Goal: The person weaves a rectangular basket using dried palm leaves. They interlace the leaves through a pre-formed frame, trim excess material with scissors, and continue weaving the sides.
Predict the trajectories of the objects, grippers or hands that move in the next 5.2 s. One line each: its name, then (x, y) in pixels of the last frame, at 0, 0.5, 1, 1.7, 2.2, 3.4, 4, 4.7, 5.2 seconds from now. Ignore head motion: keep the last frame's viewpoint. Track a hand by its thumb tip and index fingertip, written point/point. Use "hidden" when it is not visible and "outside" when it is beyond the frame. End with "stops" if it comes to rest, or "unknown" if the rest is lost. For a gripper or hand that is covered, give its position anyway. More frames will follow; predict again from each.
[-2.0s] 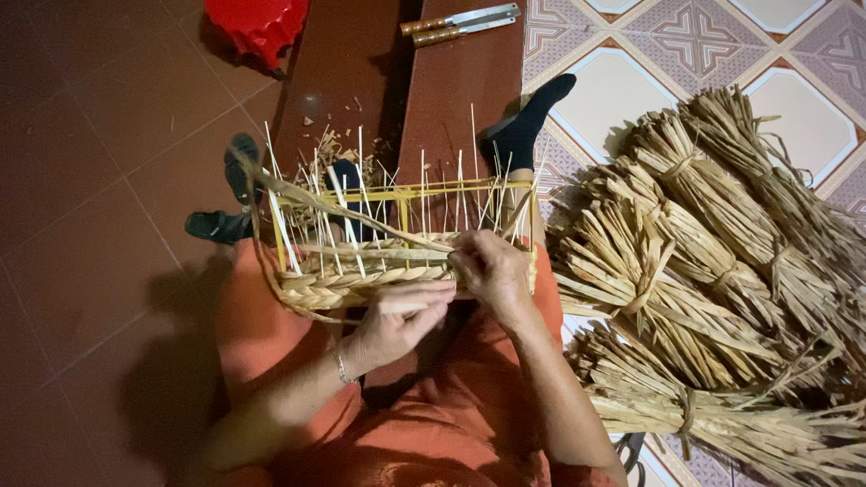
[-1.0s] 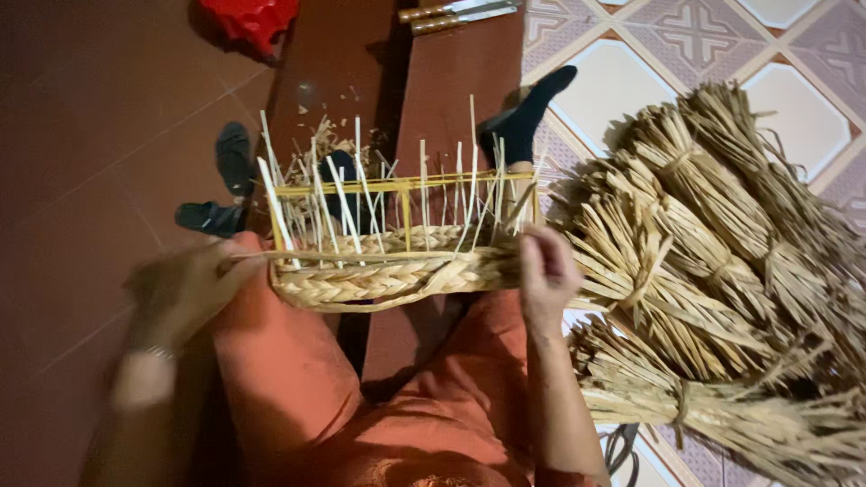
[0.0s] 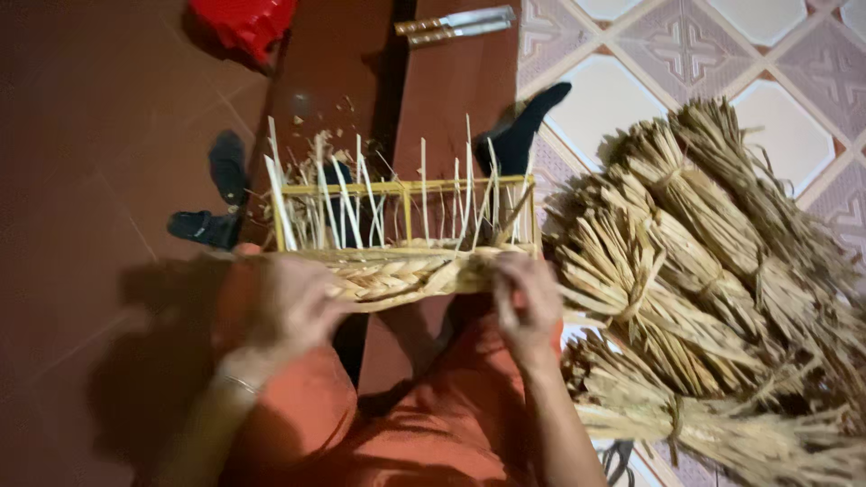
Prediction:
woven rectangular basket with yellow frame: (403, 243) (419, 234) (419, 234) (416, 240) (419, 243) (419, 240) (427, 239) (423, 245) (422, 252)
dried palm leaf strip: (345, 256) (333, 259) (354, 229) (329, 263) (361, 268) (362, 260) (433, 180) (439, 192) (429, 204)
left hand: (346, 288)/(331, 282) (322, 263)/(305, 252) (431, 246)/(427, 246) (415, 274)/(413, 239) (367, 260)/(353, 267) (356, 264)/(349, 256) (409, 232)/(418, 221) (405, 263)/(407, 232) (387, 274)/(394, 267)
right hand: (500, 273)/(501, 257) (449, 266)/(446, 247) (462, 251)/(463, 248) (442, 256)/(441, 259) (444, 233)/(447, 240) (430, 267)/(426, 249) (443, 228)/(438, 225) (537, 247)/(554, 229) (544, 252)/(541, 247)

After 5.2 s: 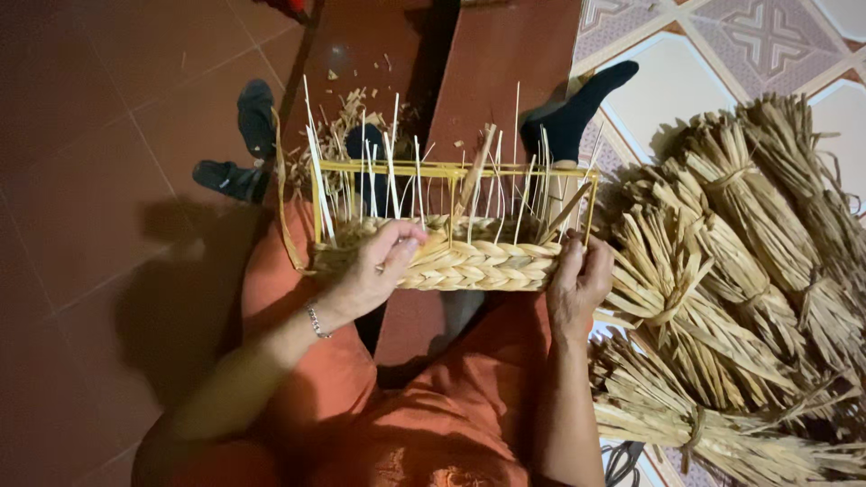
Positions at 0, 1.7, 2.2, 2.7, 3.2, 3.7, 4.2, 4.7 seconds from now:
woven rectangular basket with yellow frame: (449, 230) (389, 198) (396, 202) (394, 199) (403, 208) (401, 208) (407, 209) (414, 210)
black metal scissors: (624, 463) (597, 456) outside (585, 330) (549, 286) (545, 278) (548, 273) (609, 287)
dried palm leaf strip: (470, 183) (313, 216) stops
small palm leaf offcut: hidden hidden hidden hidden (469, 226) (479, 218) (489, 203) hidden
left hand: (411, 248)/(420, 242) (234, 161)/(225, 158) (501, 217)/(502, 193) (486, 220)/(484, 219) (484, 233)/(485, 231) (496, 229)/(492, 229) (502, 221)/(498, 224) (420, 303)/(430, 296)
right hand: (575, 243)/(573, 238) (576, 446)/(600, 454) (629, 471)/(635, 470) (548, 361)/(591, 314) (531, 305)/(544, 253) (526, 298)/(534, 236) (527, 295)/(537, 236) (596, 303)/(590, 264)

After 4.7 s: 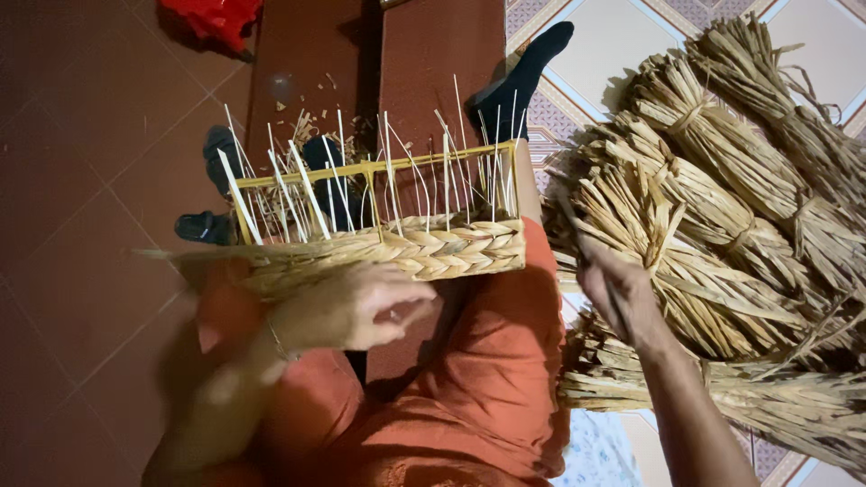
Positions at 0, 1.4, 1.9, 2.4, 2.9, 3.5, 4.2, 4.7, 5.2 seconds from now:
woven rectangular basket with yellow frame: (379, 221) (447, 216) (434, 214) (446, 211) (435, 220) (443, 216) stops
black metal scissors: (590, 257) (434, 312) (411, 317) stops
dried palm leaf strip: (257, 252) (290, 245) (267, 250) (332, 160) (339, 211) (340, 280) (325, 260) (296, 164) (270, 189)
left hand: (404, 311)/(412, 302) (351, 283)/(340, 267) (317, 265)/(302, 254) (409, 229)/(409, 237) (394, 248)/(404, 243) (353, 266)/(348, 270) (377, 279)/(367, 265) (388, 240)/(389, 233) (390, 248)/(399, 250)
right hand: (583, 276)/(573, 236) (431, 320)/(432, 299) (427, 241)/(418, 219) (441, 229)/(445, 221) (423, 219)/(420, 227) (426, 218)/(432, 216) (418, 235)/(406, 225) (420, 237)/(422, 231) (407, 232)/(405, 226)

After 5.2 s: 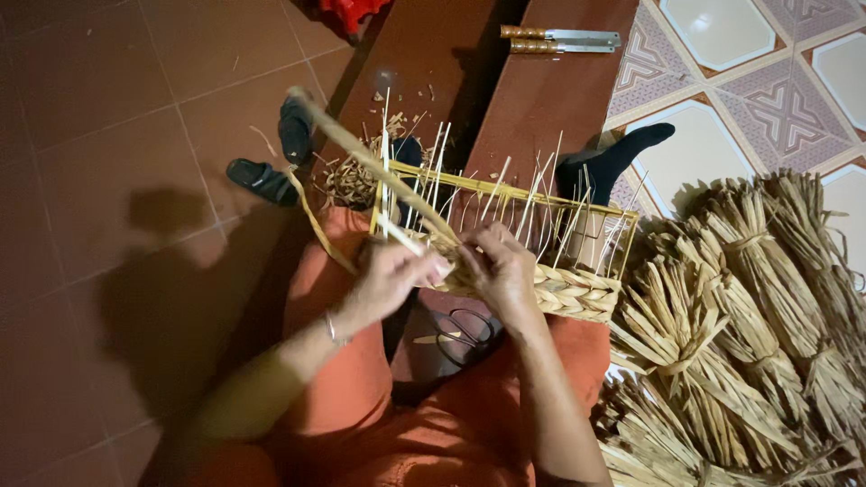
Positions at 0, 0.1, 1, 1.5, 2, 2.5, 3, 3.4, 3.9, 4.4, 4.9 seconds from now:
woven rectangular basket with yellow frame: (495, 246) (495, 247) (441, 242) (413, 232) (408, 229) (399, 218) (394, 212) (392, 203) (458, 230) (500, 241) (509, 246)
dried palm leaf strip: (379, 173) (372, 193) hidden hidden hidden hidden hidden hidden hidden hidden hidden
long dried palm leaf strip: hidden hidden hidden hidden hidden hidden hidden (577, 421) (463, 377) (256, 239) (352, 265)
left hand: (439, 260)/(444, 264) (439, 278)/(445, 269) (326, 247)/(309, 250) (300, 235)/(281, 241) (301, 229)/(280, 234) (297, 215)/(277, 229) (283, 210)/(263, 217) (289, 203)/(269, 210) (365, 297)/(376, 279) (160, 189)/(171, 173) (457, 251)/(455, 254)
right hand: (459, 251)/(459, 244) (456, 251)/(456, 249) (540, 313)/(545, 306) (644, 396)/(637, 391) (631, 386)/(632, 384) (588, 307)/(594, 306) (595, 390)/(599, 384) (551, 400)/(562, 393) (386, 314)/(385, 298) (485, 262)/(483, 250) (486, 263)/(488, 260)

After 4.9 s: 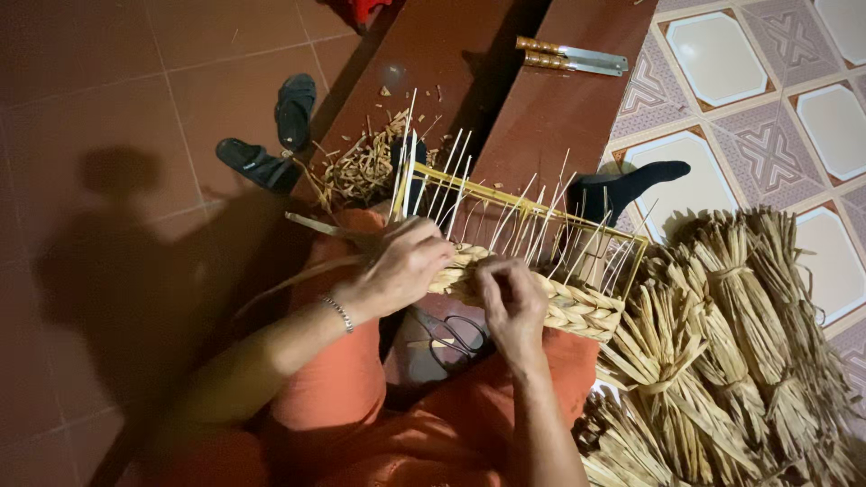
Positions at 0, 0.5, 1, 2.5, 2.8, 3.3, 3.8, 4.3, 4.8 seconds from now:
long dried palm leaf strip: (345, 261) (358, 235) (384, 238) (384, 246) (362, 231) (388, 247) (371, 239) (370, 202) (393, 244)
left hand: (451, 256)/(449, 258) (449, 263)/(449, 260) (395, 256)/(396, 247) (389, 235)/(381, 217) (368, 239)/(352, 208) (387, 249)/(384, 244) (429, 268)/(435, 260) (409, 216)/(418, 235) (400, 242)/(391, 221)
right hand: (481, 270)/(483, 268) (476, 260)/(483, 258) (462, 252)/(454, 237) (450, 247)/(453, 249) (451, 240)/(467, 228) (444, 278)/(440, 252) (449, 258)/(449, 251) (449, 254)/(446, 244) (438, 255)/(439, 255)

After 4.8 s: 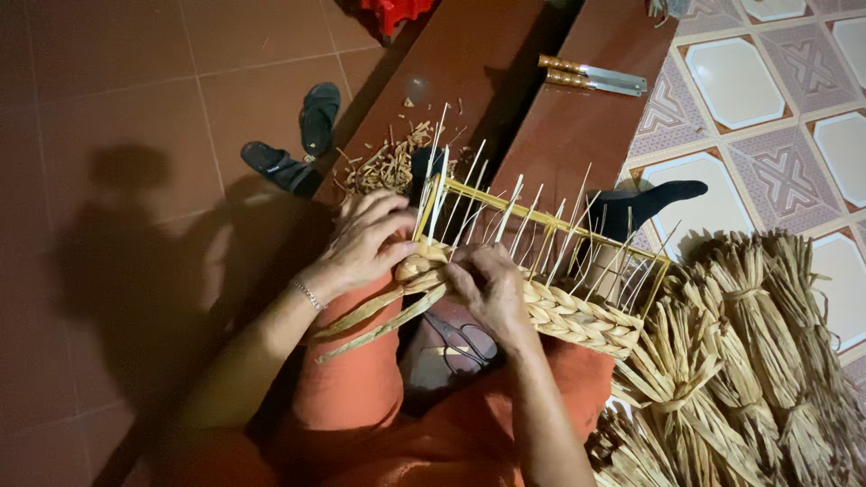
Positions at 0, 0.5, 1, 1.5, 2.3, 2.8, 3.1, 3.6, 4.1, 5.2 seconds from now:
long dried palm leaf strip: (410, 250) (398, 243) (337, 222) (415, 158) (403, 256) (396, 251) (380, 237) (422, 152) (387, 251) (398, 243)
left hand: (417, 249)/(410, 228) (401, 247)/(390, 235) (388, 250)/(398, 241) (432, 232)/(428, 231) (411, 238)/(406, 231) (399, 260)/(389, 244) (386, 242)/(382, 235) (430, 215)/(440, 201) (408, 195)/(406, 190) (391, 234)/(386, 228)
right hand: (453, 263)/(454, 264) (460, 244)/(479, 226) (445, 265)/(443, 245) (460, 252)/(465, 251) (443, 242)/(446, 248) (444, 234)/(467, 213) (435, 247)/(434, 235) (437, 230)/(444, 217) (486, 248)/(482, 241) (448, 240)/(440, 232)

